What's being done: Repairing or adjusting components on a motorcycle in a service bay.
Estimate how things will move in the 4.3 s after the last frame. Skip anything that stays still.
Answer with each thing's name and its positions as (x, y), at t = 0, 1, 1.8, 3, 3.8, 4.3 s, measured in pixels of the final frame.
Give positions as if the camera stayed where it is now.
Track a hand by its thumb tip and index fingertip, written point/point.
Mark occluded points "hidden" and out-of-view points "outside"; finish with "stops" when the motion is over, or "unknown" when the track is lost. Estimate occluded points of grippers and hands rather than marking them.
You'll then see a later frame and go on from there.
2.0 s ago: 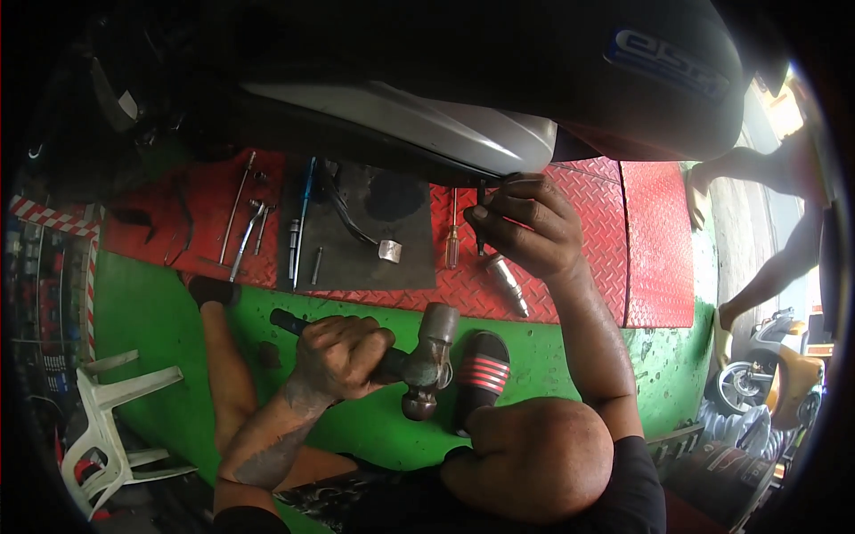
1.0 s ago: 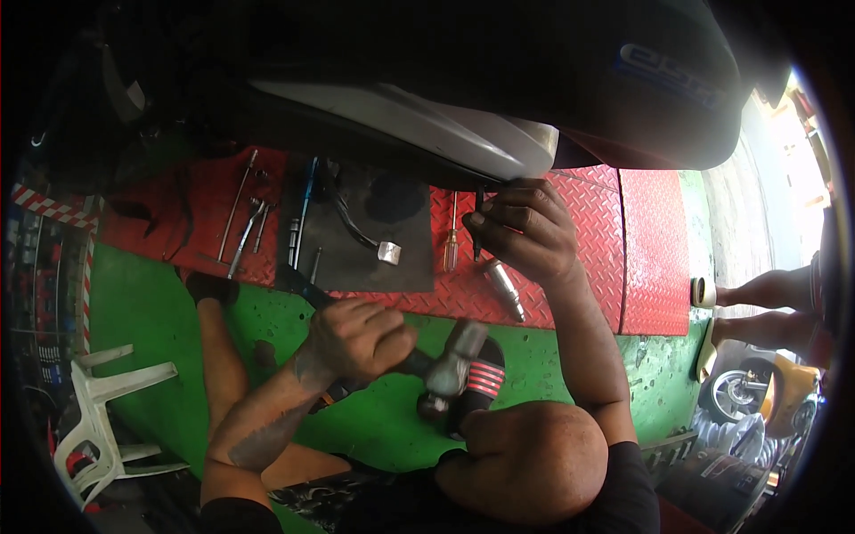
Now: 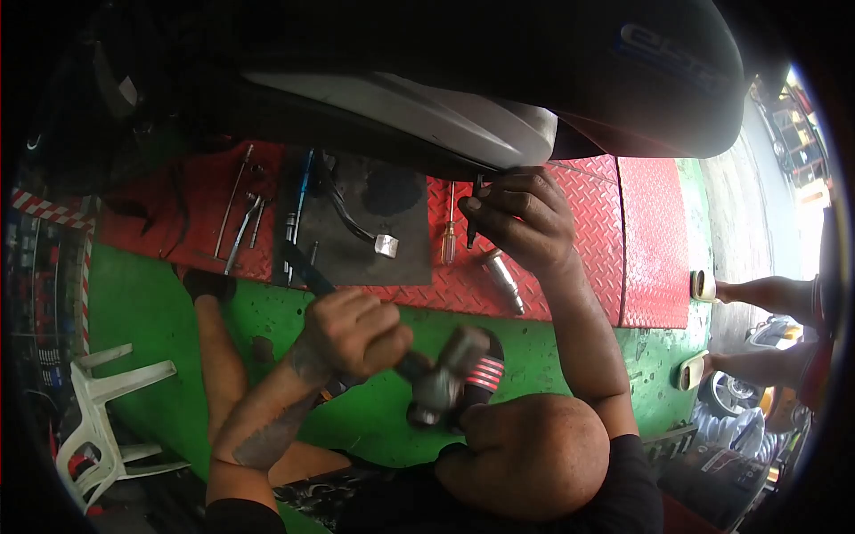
ball-peen hammer: (407, 362) (474, 218) (482, 239) stops
silver manual impact driver: (502, 278) (502, 278) (468, 338) (434, 303) (450, 316) (433, 319)
long dark driver bit: (474, 212) (540, 326) (559, 303) (465, 198) stops
left hand: (429, 343)/(393, 328) (488, 242)/(469, 209) (455, 360)/(460, 319) (429, 329)/(440, 311) (483, 339)/(444, 289) (390, 306)/(399, 285)
right hand: (473, 215)/(473, 205) (544, 344)/(537, 330) (566, 304)/(565, 296) (464, 266)/(434, 244) (465, 259)/(461, 241) (431, 305)/(409, 290)

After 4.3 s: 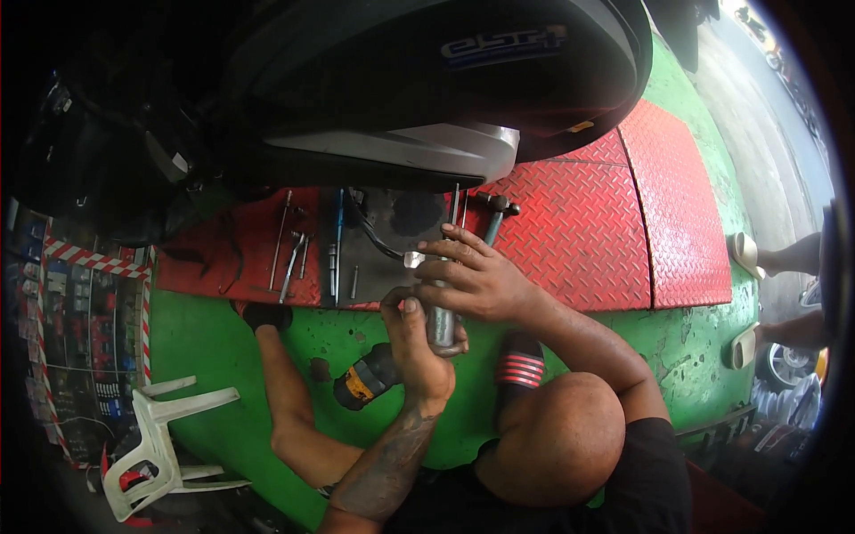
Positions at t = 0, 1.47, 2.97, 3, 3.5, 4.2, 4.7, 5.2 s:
ball-peen hammer: (492, 231) (492, 223) (390, 438) (391, 409) (383, 431) (371, 467) (387, 400) (385, 471)
silver manual impact driver: (442, 310) (470, 310) (463, 305) (463, 306) (463, 304) (468, 302) stops
left hand: (403, 301)/(414, 287) (474, 283)/(459, 274) (410, 407)/(373, 399) (411, 405)/(372, 396) (387, 405)/(370, 407) (399, 432)/(364, 415) (399, 397)/(362, 400) (403, 423)/(375, 421)
right hand: (442, 300)/(418, 287) (435, 297)/(439, 291) (423, 285)/(438, 282) (424, 286)/(438, 282) (427, 281)/(442, 279) (452, 303)/(452, 287) (469, 300)/(468, 290) (477, 296)/(479, 289)

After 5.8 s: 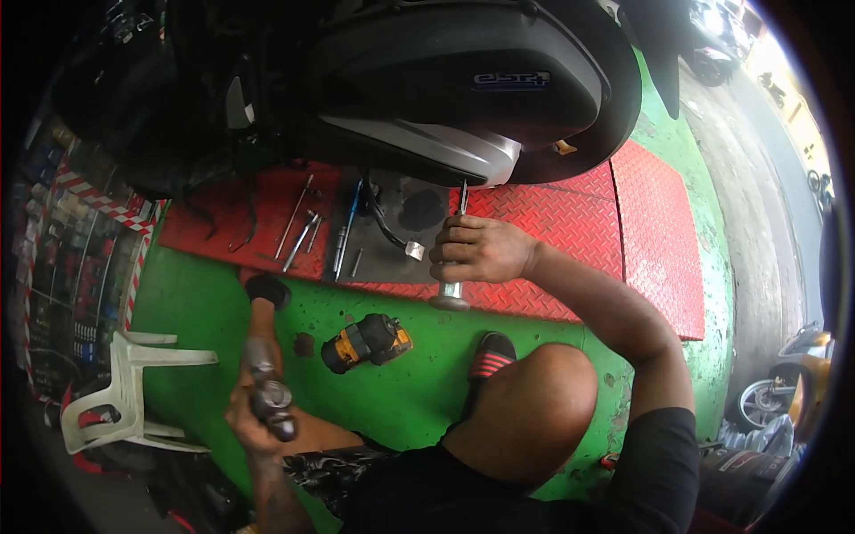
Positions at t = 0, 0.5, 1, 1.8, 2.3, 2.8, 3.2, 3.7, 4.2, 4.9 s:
ball-peen hammer: (267, 398) (230, 368) (224, 307) (285, 400) hidden (477, 377) (482, 362) (473, 363) (395, 509) (419, 495)
silver manual impact driver: (452, 278) (456, 277) (464, 281) (442, 306) (443, 294) (445, 281) (454, 271) (454, 269) (449, 267) (446, 273)
left hand: (283, 400)/(263, 394) (221, 360)/(192, 342) (217, 288)/(203, 269) (222, 348)/(203, 350) unknown
right hand: (452, 274)/(443, 268) (447, 279)/(448, 268) (442, 283)/(455, 271) (442, 296)/(442, 289) (443, 284)/(440, 278) (450, 280)/(440, 270) (456, 268)/(445, 266) (458, 263)/(452, 258) (463, 266)/(457, 262) (462, 265)/(459, 261)

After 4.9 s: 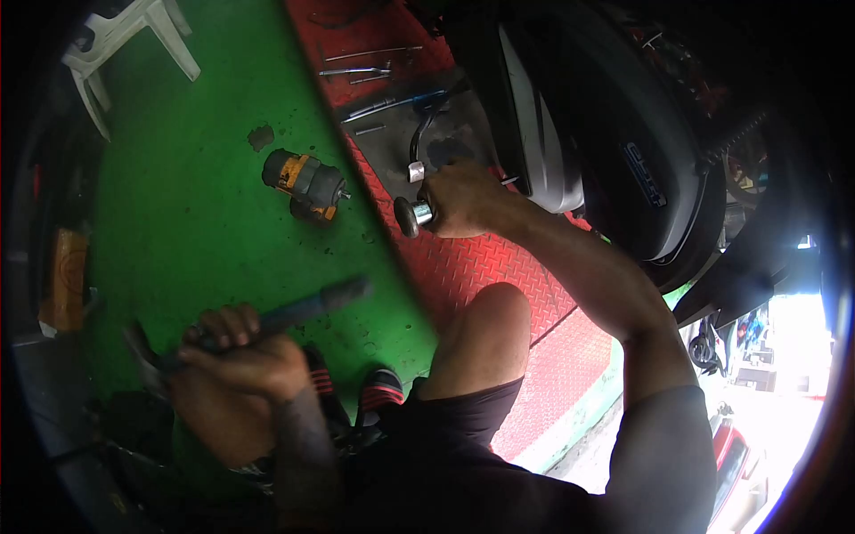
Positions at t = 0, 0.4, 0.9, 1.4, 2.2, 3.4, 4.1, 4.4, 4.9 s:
ball-peen hammer: (220, 342) (326, 293) (282, 294) (374, 277) (368, 282) (377, 282) (363, 287) (314, 281) (298, 286)
silver manual impact driver: (426, 211) (425, 208) (429, 208) (432, 205) (431, 207) (442, 199) (436, 212) stops
left hand: (218, 327)/(252, 323) (331, 290)/(344, 311) (269, 279)/(299, 289) (384, 274)/(394, 299) (374, 276)/(384, 300) (344, 280)/(361, 304) (372, 285)/(379, 310) (311, 274)/(340, 298) (306, 278)/(321, 306)
right hand: (443, 219)/(444, 216) (433, 229)/(434, 214) (430, 210)/(432, 203) (439, 216)/(441, 207) (429, 207)/(434, 191) (434, 196)/(441, 184) (443, 223)/(447, 215) (443, 222)/(447, 220) (434, 225)/(439, 212)

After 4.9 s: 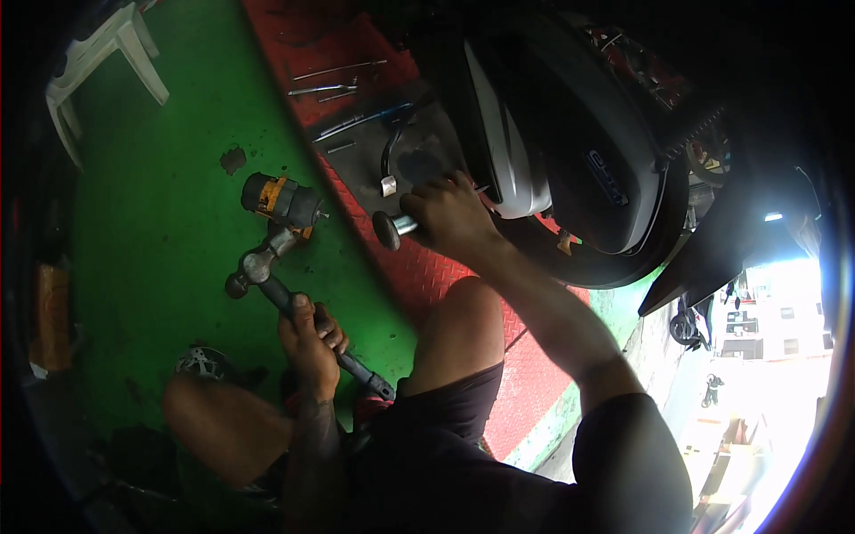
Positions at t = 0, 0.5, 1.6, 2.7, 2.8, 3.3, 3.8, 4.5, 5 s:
ball-peen hammer: (289, 304) (352, 289) (356, 303) (279, 313) (213, 353) (335, 293) (314, 302) (209, 352) (361, 298)
left hand: (296, 296)/(312, 321) (359, 283)/(367, 312) (328, 297)/(345, 323) (284, 300)/(312, 323) (240, 322)/(278, 333) (350, 286)/(359, 316) (326, 297)/(334, 325) (209, 313)/(251, 329) (376, 294)/(379, 328)

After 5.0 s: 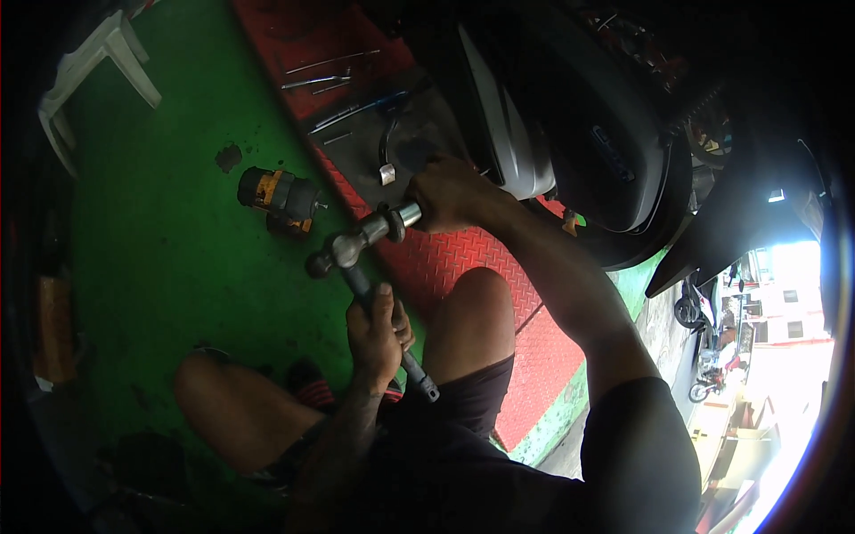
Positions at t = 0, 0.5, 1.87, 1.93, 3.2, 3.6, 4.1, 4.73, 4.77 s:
ball-peen hammer: (365, 291) (350, 292) (405, 259) (398, 264) stops
silver manual impact driver: (413, 212) (411, 209) (471, 277) (473, 277) (496, 276) stops
long dark driver bit: (486, 171) hidden hidden hidden (444, 149) (398, 177) (381, 219) (397, 177) (398, 175)
left hand: (380, 286)/(385, 321) (370, 287)/(369, 317) (423, 255)/(423, 244) (425, 235)/(424, 229) (435, 167)/(417, 166) (394, 184)/(384, 170) (378, 229)/(375, 209) (379, 178)/(384, 170) (383, 176)/(389, 169)
right hand: (419, 220)/(419, 212) (423, 219)/(425, 211) (472, 287)/(489, 275) (473, 288)/(491, 276) (476, 185)/(461, 189) (464, 175)/(460, 178) (491, 177)/(485, 191) (407, 204)/(422, 189) (404, 201)/(420, 184)

